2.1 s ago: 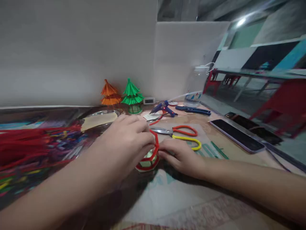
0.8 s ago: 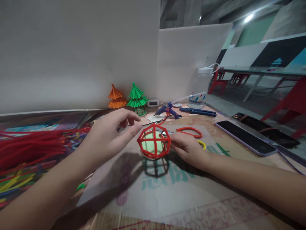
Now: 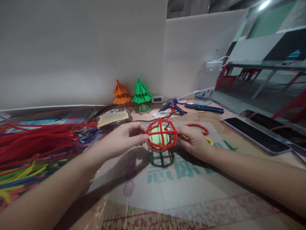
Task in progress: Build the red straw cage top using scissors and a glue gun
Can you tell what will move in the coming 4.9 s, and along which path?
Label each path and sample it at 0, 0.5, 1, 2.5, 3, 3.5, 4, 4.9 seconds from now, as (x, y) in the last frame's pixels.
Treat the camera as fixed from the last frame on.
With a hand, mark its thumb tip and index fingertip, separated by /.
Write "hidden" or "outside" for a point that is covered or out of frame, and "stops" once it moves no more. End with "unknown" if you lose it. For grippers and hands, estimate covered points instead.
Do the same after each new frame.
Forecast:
red straw cage with pale green base: (161, 135) (161, 136) (161, 140) (159, 143) (159, 144) (159, 144) stops
left hand: (152, 137)/(149, 138) (143, 127)/(139, 132) (150, 138)/(145, 143) (149, 140)/(153, 141) (154, 146)/(156, 151) (155, 146)/(154, 152) (145, 134)/(148, 131) (154, 146)/(157, 146)
right hand: (174, 136)/(172, 140) (175, 136)/(173, 141) (175, 140)/(170, 140) (174, 143)/(168, 144) (174, 146)/(169, 147) (173, 147)/(168, 148) (173, 144)/(170, 147) (171, 152)/(168, 153)

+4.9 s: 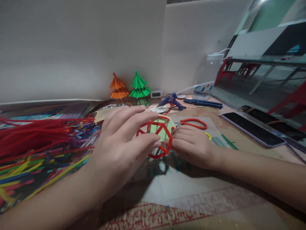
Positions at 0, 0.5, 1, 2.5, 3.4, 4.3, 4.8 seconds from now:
red straw cage with pale green base: (157, 136) (159, 138) (163, 121) (158, 137) (160, 135) (159, 126) (158, 131)
left hand: (153, 140)/(157, 140) (157, 144)/(160, 151) unknown
right hand: (170, 146)/(167, 147) (171, 148)/(166, 149) (172, 130)/(170, 133) (171, 145)/(167, 145) (171, 142)/(167, 144) (170, 133)/(170, 138) (169, 138)/(168, 140)

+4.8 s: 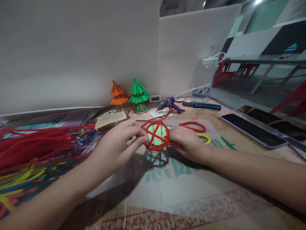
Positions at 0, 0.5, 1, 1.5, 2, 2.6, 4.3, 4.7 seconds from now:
left hand: (147, 136)/(146, 143) (103, 109)/(96, 135) (119, 112)/(118, 118) (131, 118)/(129, 114) (123, 112)/(113, 129) (149, 144)/(152, 144) unknown
right hand: (167, 142)/(166, 144) (170, 135)/(170, 142) (169, 138)/(167, 141) (169, 139)/(170, 143) (168, 139)/(170, 143) (169, 141)/(168, 146) (170, 137)/(170, 142) (169, 136)/(171, 142)

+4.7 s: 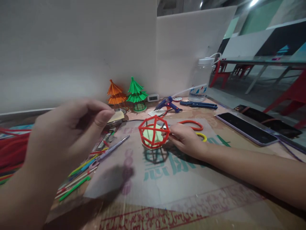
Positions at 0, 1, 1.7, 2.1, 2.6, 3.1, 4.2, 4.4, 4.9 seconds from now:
red straw cage with pale green base: (154, 132) (154, 141) (156, 140) (153, 141) (155, 145) stops
left hand: (104, 113)/(103, 113) (150, 141)/(152, 145) (151, 144)/(152, 147) (144, 136)/(147, 127) (152, 143)/(153, 139) (155, 145)/(155, 139) (139, 127)/(137, 114) (136, 126)/(135, 114) (122, 115)/(123, 107)
right hand: (167, 134)/(168, 140) (166, 144)/(168, 149) (165, 146)/(162, 148) (166, 144)/(164, 147) (168, 143)/(163, 145) (168, 141)/(164, 143) (169, 116)/(164, 115) (164, 117)/(160, 117) (159, 116)/(160, 118)

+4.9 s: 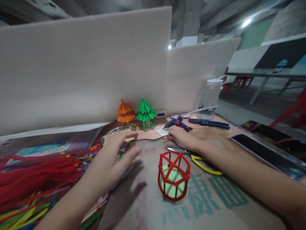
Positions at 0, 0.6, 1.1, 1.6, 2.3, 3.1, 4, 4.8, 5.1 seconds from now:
short red straw piece: hidden (179, 144) (178, 156) (176, 166) (179, 162) (180, 163) (171, 168) (173, 165) (182, 174)
left hand: (139, 149)/(138, 136) (173, 141)/(170, 130) (162, 152)/(157, 152) (168, 158)/(161, 165) (153, 151)/(142, 162) (153, 149)/(136, 166) (162, 161)/(154, 174) (163, 160)/(155, 170) (188, 180)/(179, 174)
right hand: (169, 138)/(170, 140) (184, 148)/(172, 139) (193, 150)/(187, 151) (190, 161)/(179, 161) (192, 156)/(184, 154) (193, 156)/(186, 154) (184, 162)/(175, 160) (188, 160)/(180, 160) (189, 177)/(176, 169)

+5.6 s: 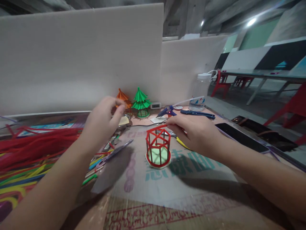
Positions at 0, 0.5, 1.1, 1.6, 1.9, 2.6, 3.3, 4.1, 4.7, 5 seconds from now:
short red straw piece: (157, 128) (153, 134) (157, 136) (157, 137) (157, 138) (158, 138) (158, 138) (160, 135) stops
left hand: (126, 109)/(126, 110) (148, 133)/(142, 145) (152, 136)/(150, 143) (152, 138)/(149, 142) (151, 133)/(149, 144) (152, 135)/(149, 144) (153, 136)/(149, 144) (155, 136)/(147, 143) stops
right hand: (171, 125)/(167, 126) (165, 131)/(161, 132) (170, 129)/(169, 131) (169, 134)/(172, 138) (167, 134)/(170, 136) (169, 133)/(172, 136) (168, 136)/(169, 138) (172, 131)/(170, 134) (177, 135)/(178, 139) (177, 134)/(178, 139)

